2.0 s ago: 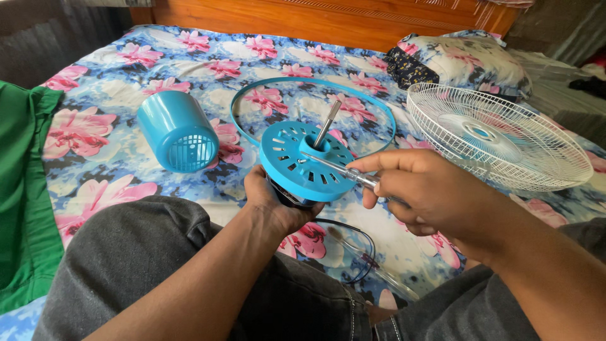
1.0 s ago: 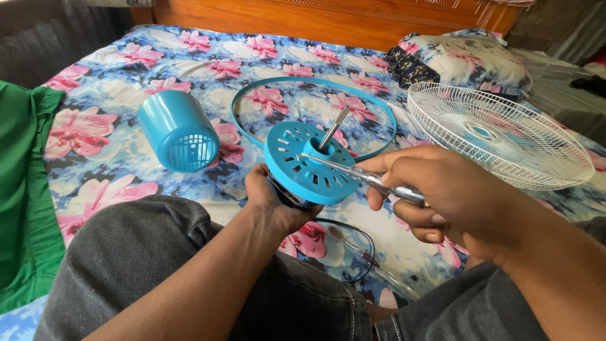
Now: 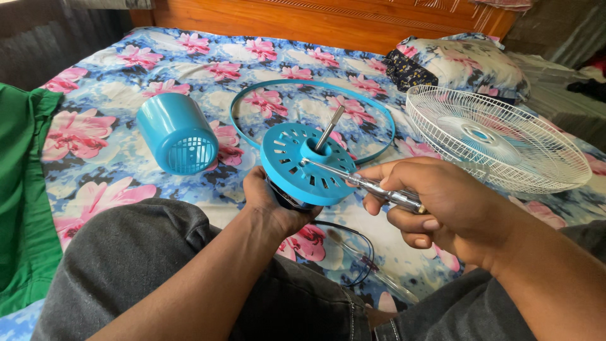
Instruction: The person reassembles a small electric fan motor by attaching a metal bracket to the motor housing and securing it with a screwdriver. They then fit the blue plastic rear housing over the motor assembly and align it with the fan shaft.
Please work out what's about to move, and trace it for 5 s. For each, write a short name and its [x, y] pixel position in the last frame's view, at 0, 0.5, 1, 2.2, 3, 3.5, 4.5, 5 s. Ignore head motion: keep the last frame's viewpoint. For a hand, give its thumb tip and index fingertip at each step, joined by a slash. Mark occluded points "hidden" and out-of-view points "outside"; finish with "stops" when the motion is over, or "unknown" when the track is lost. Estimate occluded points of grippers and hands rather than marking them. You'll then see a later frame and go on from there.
clear screwdriver with brass cap: [369, 187] [368, 187] [367, 188] [368, 180] [371, 204] [369, 210] [361, 212] [363, 214]
left hand: [271, 167]/[300, 159] [269, 165]/[300, 159] [268, 165]/[300, 158] [275, 158]/[305, 152] [272, 143]/[292, 141] [272, 144]/[290, 142] [271, 141]/[290, 137] [267, 137]/[286, 137]
right hand: [393, 183]/[360, 185] [389, 181]/[356, 185] [390, 185]/[355, 191] [404, 181]/[380, 185] [381, 218]/[389, 210] [377, 202]/[378, 227] [373, 212]/[370, 227] [358, 225]/[365, 217]

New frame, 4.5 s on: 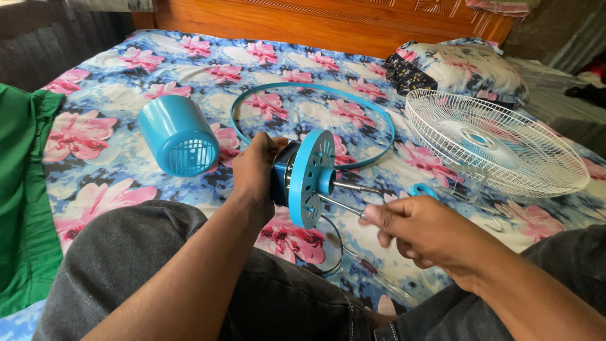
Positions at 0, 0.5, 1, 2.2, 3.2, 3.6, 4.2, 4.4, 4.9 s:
fan motor with blue front plate: [301, 177] [298, 175] [297, 175] [297, 175] [296, 175] [298, 178] [293, 174] [295, 176] [261, 153]
clear screwdriver with brass cap: [361, 214] [363, 216] [355, 215] [361, 216] [360, 216] [353, 214] [346, 210] [346, 219] [409, 214]
left hand: [272, 144]/[291, 140] [268, 140]/[287, 139] [269, 138]/[285, 138] [268, 139]/[284, 137] [266, 139]/[283, 136] [269, 140]/[285, 139] [267, 135]/[285, 134] [268, 134]/[287, 137] [219, 112]/[232, 119]
right hand: [373, 214]/[370, 229] [358, 226]/[365, 219] [365, 221]/[364, 220] [361, 231]/[368, 218] [362, 204]/[367, 228] [366, 216]/[374, 235] [350, 216]/[361, 227] [357, 217]/[350, 244] [415, 227]/[411, 229]

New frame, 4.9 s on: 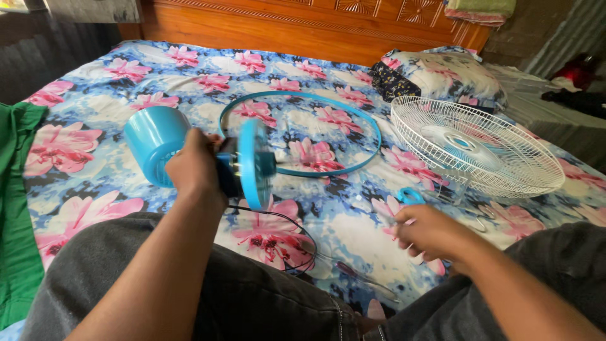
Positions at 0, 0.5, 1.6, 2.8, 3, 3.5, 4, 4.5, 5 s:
fan motor with blue front plate: [244, 166] [148, 113] [315, 212] [318, 202] [317, 202] [316, 204] [310, 212] stops
clear screwdriver with brass cap: [393, 221] [342, 241] [379, 266] stops
metal mounting bracket: [453, 188] [453, 188] [453, 188] [456, 191] [448, 199] [402, 124] [320, 180] [318, 175] [314, 171]
left hand: [200, 127]/[214, 133] [115, 102]/[133, 86] [345, 190]/[345, 185] [334, 207]/[312, 170] [334, 210]/[315, 168] [331, 212]/[309, 171] [325, 209]/[323, 173] [324, 191]/[319, 180] [315, 185]/[311, 174]
right hand: [399, 233]/[396, 235] [348, 282]/[349, 261] [339, 218]/[342, 181] [454, 186]/[459, 174] [449, 200]/[457, 197] [429, 126]/[418, 129] [353, 178]/[351, 176] [349, 175]/[345, 177] [334, 189]/[337, 174]

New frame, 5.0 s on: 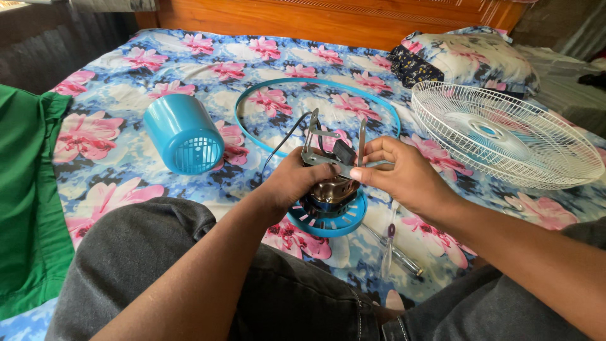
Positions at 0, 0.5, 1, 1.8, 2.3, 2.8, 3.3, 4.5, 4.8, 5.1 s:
fan motor with blue front plate: [329, 197] [330, 198] [330, 198] [330, 197] [331, 197] [333, 196] [333, 197] [340, 206] stops
metal mounting bracket: [335, 155] [334, 157] [333, 157] [333, 157] [335, 157] [335, 158] [336, 158] [359, 169] [356, 168] [353, 164]
left hand: [336, 170]/[331, 159] [334, 171]/[334, 161] [333, 172]/[330, 161] [338, 170]/[324, 157] [338, 169]/[320, 156] [342, 170]/[321, 157] [342, 170]/[319, 158] [353, 183]/[351, 164] [353, 183]/[349, 165] [350, 176]/[344, 162]
right hand: [356, 175]/[359, 160] [356, 173]/[359, 160] [355, 175]/[355, 158] [361, 176]/[356, 156] [362, 176]/[355, 159] [362, 175]/[356, 157] [364, 173]/[357, 154] [365, 158]/[372, 170] [364, 156]/[372, 169] [368, 147]/[368, 161]

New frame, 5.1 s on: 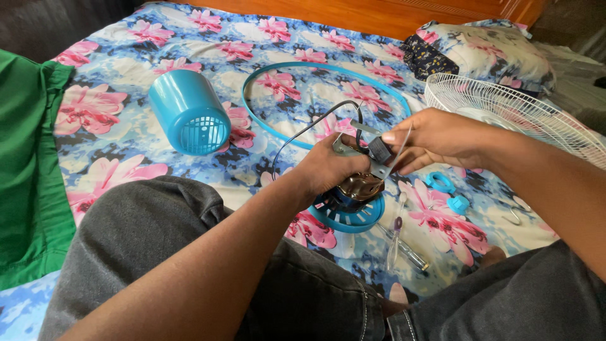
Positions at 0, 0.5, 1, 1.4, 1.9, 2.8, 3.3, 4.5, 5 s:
metal mounting bracket: [371, 152] [362, 149] [359, 148] stops
left hand: [368, 165]/[361, 150] [364, 160]/[354, 147] [360, 160]/[353, 147] [360, 162]/[353, 146] [361, 165]/[353, 147] [364, 153]/[349, 145] stops
right hand: [388, 137]/[385, 151] [386, 160]/[381, 165] [380, 174]/[381, 167] [379, 175]/[380, 172] [380, 176]/[380, 171] [378, 176]/[379, 172] [375, 177]/[376, 174] [418, 192]/[414, 185] [419, 93]/[410, 96]

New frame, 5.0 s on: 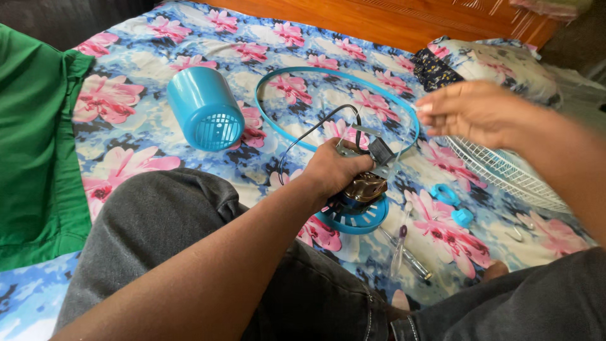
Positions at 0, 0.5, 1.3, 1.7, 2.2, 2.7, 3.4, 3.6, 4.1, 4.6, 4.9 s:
fan motor with blue front plate: [358, 193] [368, 193] [368, 192] [371, 196] [364, 190] stops
metal mounting bracket: [369, 153] [378, 145] [378, 143] [387, 144] [401, 147] [393, 144] [393, 141] [392, 143] [394, 144] [394, 142] [390, 140]
left hand: [373, 162]/[359, 151] [386, 168]/[355, 152] [388, 166]/[358, 158] [395, 169]/[360, 156] [402, 176]/[368, 158] [394, 170]/[362, 157] [397, 167]/[362, 155] [395, 168]/[362, 155] [396, 170]/[361, 154] [395, 168]/[359, 153] [389, 159]/[355, 150]
right hand: [432, 105]/[423, 107] [399, 147]/[395, 139] [406, 162]/[403, 156] [407, 173]/[406, 162] [414, 183]/[415, 170] [412, 177]/[406, 165] [420, 177]/[406, 165] [419, 176]/[409, 168] [409, 181]/[407, 167] [409, 171]/[409, 163] [430, 161]/[423, 152]

